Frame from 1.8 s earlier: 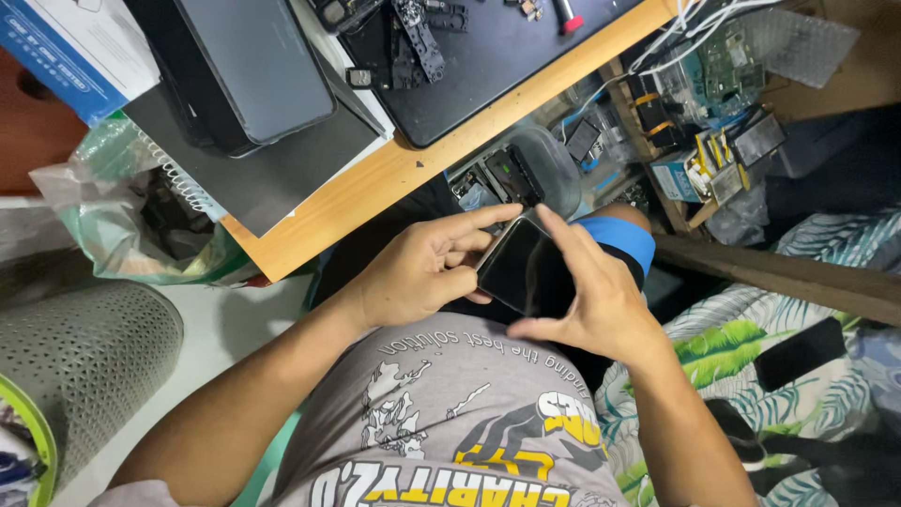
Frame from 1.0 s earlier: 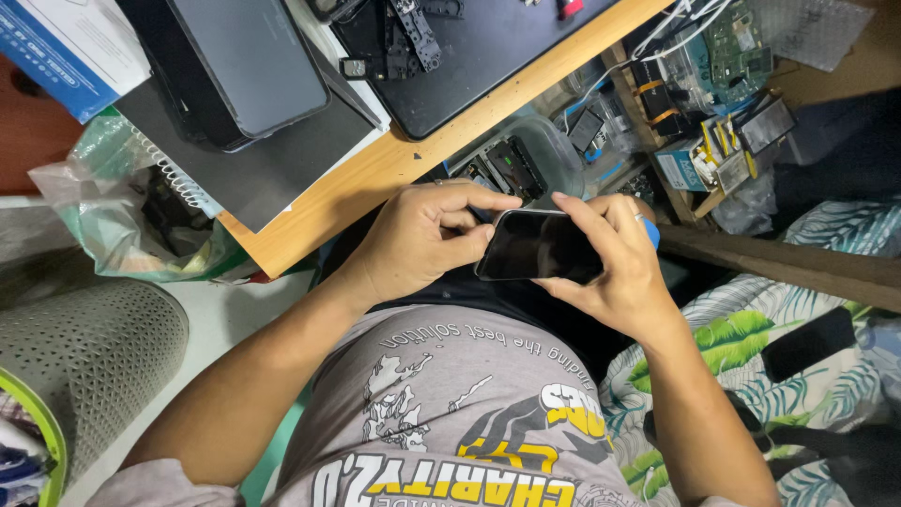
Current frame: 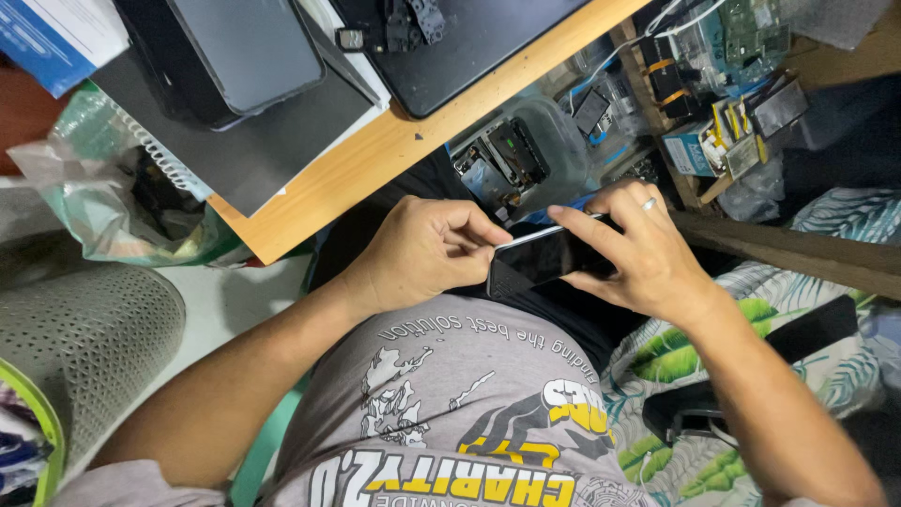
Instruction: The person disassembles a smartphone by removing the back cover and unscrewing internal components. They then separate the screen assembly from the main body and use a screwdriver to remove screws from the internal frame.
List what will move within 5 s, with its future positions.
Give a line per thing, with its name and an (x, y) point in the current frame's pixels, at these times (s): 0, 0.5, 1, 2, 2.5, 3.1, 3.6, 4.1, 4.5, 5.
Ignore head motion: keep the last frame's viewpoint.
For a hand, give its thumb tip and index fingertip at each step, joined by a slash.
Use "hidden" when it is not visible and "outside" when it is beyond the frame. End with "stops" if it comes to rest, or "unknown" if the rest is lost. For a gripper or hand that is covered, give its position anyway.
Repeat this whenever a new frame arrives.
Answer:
smartphone with exposed battery: (546, 259) (533, 266) (517, 263) (554, 156) (549, 164) (546, 172) (540, 175) (524, 196) (523, 203) (522, 210)
left hand: (490, 257)/(500, 245) (471, 280)/(479, 268) (458, 299)/(499, 258) (505, 226)/(522, 162) (504, 223)/(510, 164) (504, 215)/(514, 145) (498, 210)/(509, 150) (484, 170)/(504, 94) (481, 157)/(497, 116) (476, 155)/(489, 129)
right hand: (573, 277)/(556, 212) (586, 275)/(530, 224) (568, 276)/(524, 191) (552, 154)/(576, 96) (547, 163)/(577, 103) (547, 169)/(580, 108) (539, 175)/(573, 112) (517, 195)/(554, 123) (516, 206)/(555, 132) (516, 216)/(552, 141)

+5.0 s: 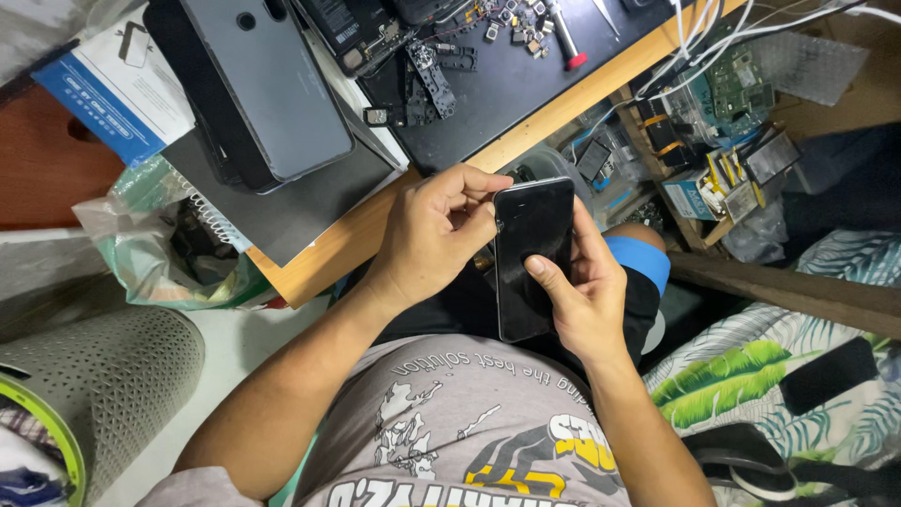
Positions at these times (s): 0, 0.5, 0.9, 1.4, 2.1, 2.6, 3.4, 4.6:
smartphone with exposed battery: (534, 256) (535, 261) (538, 276) (539, 287) (510, 236) (466, 230) (464, 214) (522, 277)
silver precision screwdriver with red cap: (559, 25) (559, 25) (559, 25) (559, 25) (559, 25) (559, 25) (567, 5) (649, 252)
left hand: (491, 207)/(502, 184) (493, 205)/(505, 188) (495, 233)/(506, 215) (500, 232)/(515, 218) (524, 260)/(513, 189) (418, 214)/(520, 206) (426, 207)/(499, 170) (510, 246)/(535, 200)
right hand: (528, 262)/(560, 193) (528, 266)/(562, 196) (535, 288)/(558, 216) (533, 291)/(555, 223) (533, 256)/(532, 198) (571, 226)/(574, 198) (567, 45)/(583, 37) (614, 265)/(665, 265)

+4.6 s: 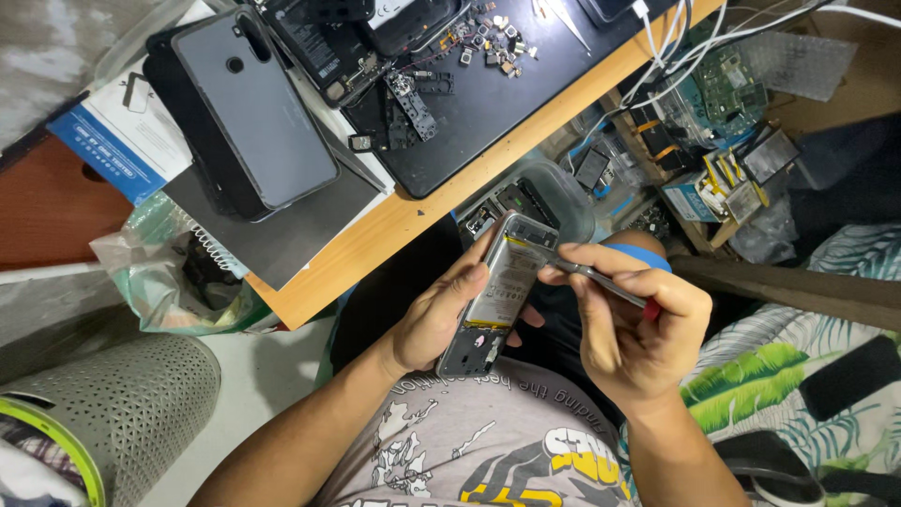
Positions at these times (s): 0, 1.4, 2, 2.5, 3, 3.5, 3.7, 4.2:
smartphone with exposed battery: (497, 296) (459, 272) (455, 270) (455, 270) (435, 264) (455, 277) (455, 284) (458, 299)
silver precision screwdriver with red cap: (591, 276) (535, 250) (525, 249) (509, 245) (546, 202) (493, 280) (493, 293) (490, 314)
left hand: (479, 266)/(510, 216) (451, 248)/(475, 197) (441, 245)/(465, 198) (437, 242)/(466, 199) (416, 253)/(472, 210) (446, 307)/(489, 260) (443, 315)/(494, 271) (439, 335)/(494, 293)
right hand: (586, 281)/(632, 281) (527, 257)/(550, 223) (515, 255)/(527, 222) (516, 245)/(510, 228) (576, 220)/(569, 200) (509, 260)/(512, 249) (517, 272)/(514, 267) (511, 230)/(503, 224)

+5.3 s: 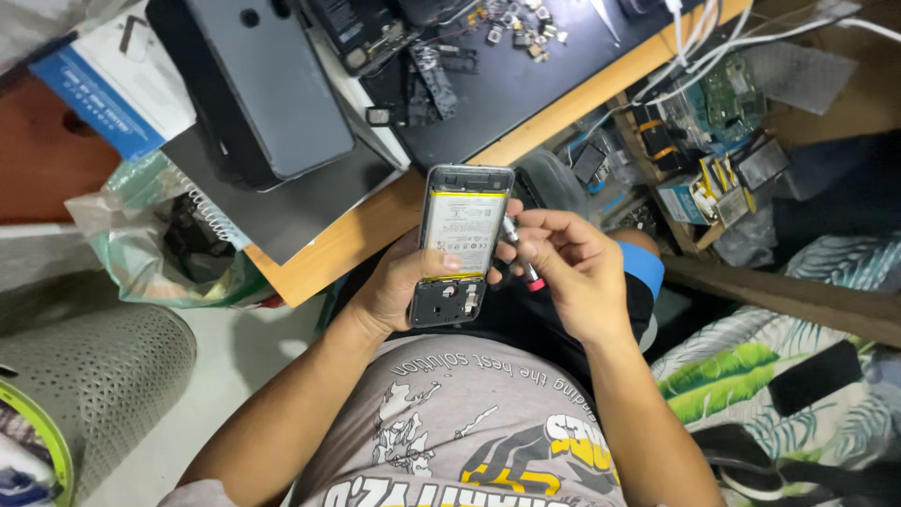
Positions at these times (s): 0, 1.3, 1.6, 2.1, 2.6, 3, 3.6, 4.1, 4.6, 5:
smartphone with exposed battery: (460, 246) (478, 254) (478, 252) (478, 255) (473, 257) stops
silver precision screwdriver with red cap: (517, 242) (549, 235) (550, 231) (555, 230) (540, 232) (539, 230) (542, 233) (580, 214) (570, 235) (567, 234)
left hand: (454, 259)/(505, 205) (439, 214)/(517, 196) (454, 222)/(515, 202) (457, 221)/(512, 206) (454, 218)/(506, 203) (448, 214)/(504, 204) (446, 210)/(505, 201) (420, 197)/(501, 186) (423, 205)/(500, 185) (427, 204)/(505, 191)
right hand: (527, 242)/(521, 218) (562, 243)/(569, 236) (560, 247)/(571, 232) (557, 234)/(566, 221) (556, 262)/(545, 236) (539, 242)/(543, 220) (537, 240)/(547, 215) (596, 226)/(605, 212) (580, 247)/(591, 241) (573, 250)/(586, 242)

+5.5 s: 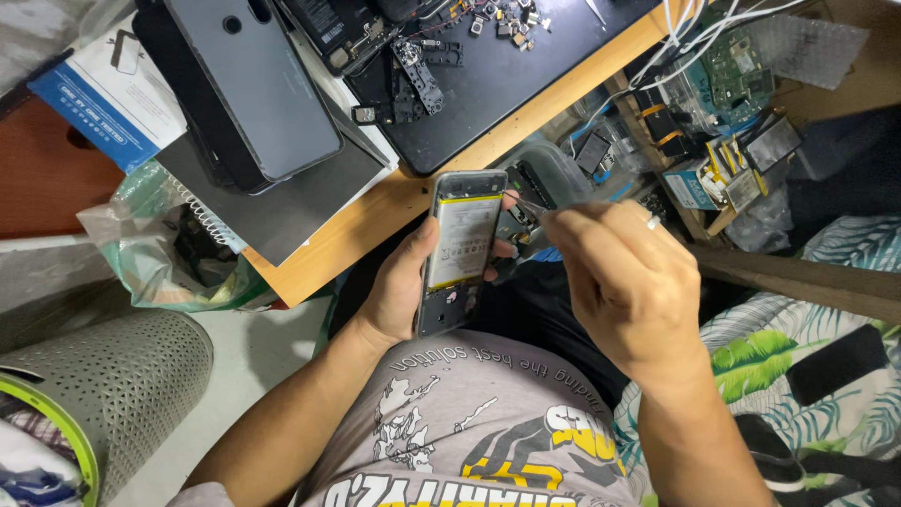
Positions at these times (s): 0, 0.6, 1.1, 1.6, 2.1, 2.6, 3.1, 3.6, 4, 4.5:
silver precision screwdriver with red cap: (543, 217) (541, 212) (535, 210) (537, 213) (543, 213) (568, 221) (556, 224) (538, 213) (541, 214) (576, 218)
left hand: (426, 217)/(493, 189) (418, 208)/(487, 189) (416, 203)/(489, 186) (417, 202)/(491, 188) (416, 197)/(492, 184) (400, 192)/(489, 177) (415, 204)/(492, 186) (429, 211)/(494, 190) (422, 207)/(491, 188) (411, 199)/(490, 181)
right hand: (562, 231)/(556, 216) (560, 228)/(556, 213) (540, 237)/(546, 208) (549, 233)/(551, 207) (568, 239)/(555, 225) (577, 232)/(587, 221) (564, 240)/(575, 231) (553, 233)/(544, 211) (550, 227)/(549, 213) (585, 225)/(595, 214)

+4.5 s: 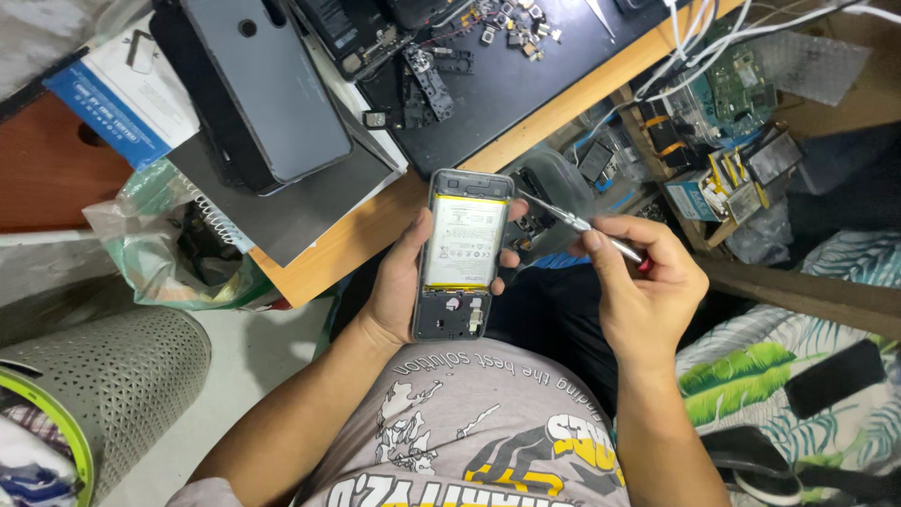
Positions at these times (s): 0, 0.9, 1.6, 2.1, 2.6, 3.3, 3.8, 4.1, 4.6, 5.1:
smartphone with exposed battery: (462, 255) (467, 266) (459, 270) (456, 259) (458, 263) (460, 272) (464, 292) (463, 295) (468, 296) (470, 297)
silver precision screwdriver with red cap: (581, 225) (534, 224) (504, 245) (533, 174) (466, 47) (550, 239) (541, 260) (555, 266) (555, 270) (535, 261)
left hand: (418, 203)/(497, 187) (446, 228)/(497, 229) (464, 231)/(504, 243) (432, 204)/(494, 210) (427, 206)/(493, 201) (435, 217)/(486, 182) (474, 245)/(480, 209) (484, 242)/(477, 217) (494, 246)/(509, 215) (496, 248)/(512, 219)
right hand: (590, 233)/(600, 222) (491, 221)/(503, 209) (498, 237)/(509, 221) (494, 180)/(501, 172) (444, 49)/(434, 39) (551, 253)/(545, 222) (535, 271)/(545, 246) (564, 277)/(565, 264) (562, 283)/(567, 270) (560, 286)/(538, 262)

